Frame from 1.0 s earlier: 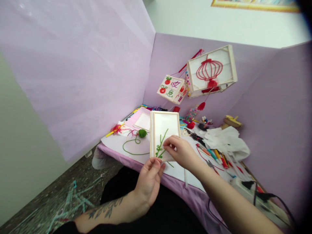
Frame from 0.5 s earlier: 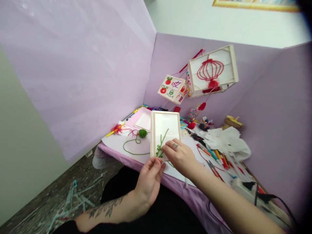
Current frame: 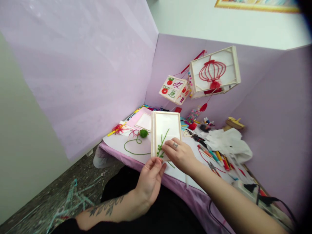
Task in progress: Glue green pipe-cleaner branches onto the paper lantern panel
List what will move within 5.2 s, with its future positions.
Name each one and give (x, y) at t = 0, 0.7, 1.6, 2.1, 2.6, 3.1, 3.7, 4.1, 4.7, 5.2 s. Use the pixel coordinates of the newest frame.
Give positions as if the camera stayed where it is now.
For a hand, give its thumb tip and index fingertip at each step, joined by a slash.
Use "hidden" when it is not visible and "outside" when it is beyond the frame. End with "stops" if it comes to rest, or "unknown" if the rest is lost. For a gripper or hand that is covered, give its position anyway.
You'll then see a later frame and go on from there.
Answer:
left hand: (160, 160)/(159, 161) (160, 160)/(158, 161) (159, 161)/(158, 162) (160, 159)/(156, 159) (152, 156)/(156, 156) (152, 156)/(156, 156) (157, 157)/(159, 158) stops
right hand: (165, 149)/(163, 150) (165, 148)/(162, 150) (175, 148)/(174, 149) (188, 159)/(189, 160) (221, 148)/(222, 151) (202, 148)/(205, 147) (177, 152)/(177, 151) (172, 150)/(173, 149) (173, 148)/(174, 148) (172, 150)/(171, 149)

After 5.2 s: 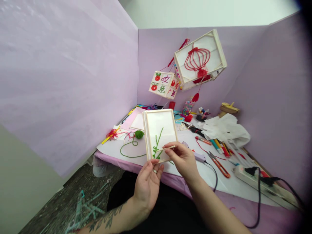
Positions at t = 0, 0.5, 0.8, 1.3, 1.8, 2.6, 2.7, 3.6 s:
wood-framed paper panel with green branches: (161, 135) (161, 136) (162, 136) (162, 136) (162, 136) (160, 136) (160, 136) (167, 138)
thin wooden stick: (167, 148) (167, 148) (166, 146) (167, 147) (167, 148) (167, 148) (167, 148) (173, 145)
right hand: (165, 148)/(164, 148) (165, 148)/(163, 148) (165, 145)/(164, 145) (164, 143)/(167, 149) (164, 144)/(166, 148) (167, 148)/(164, 147) (167, 148)/(165, 148) (172, 142)/(173, 144)

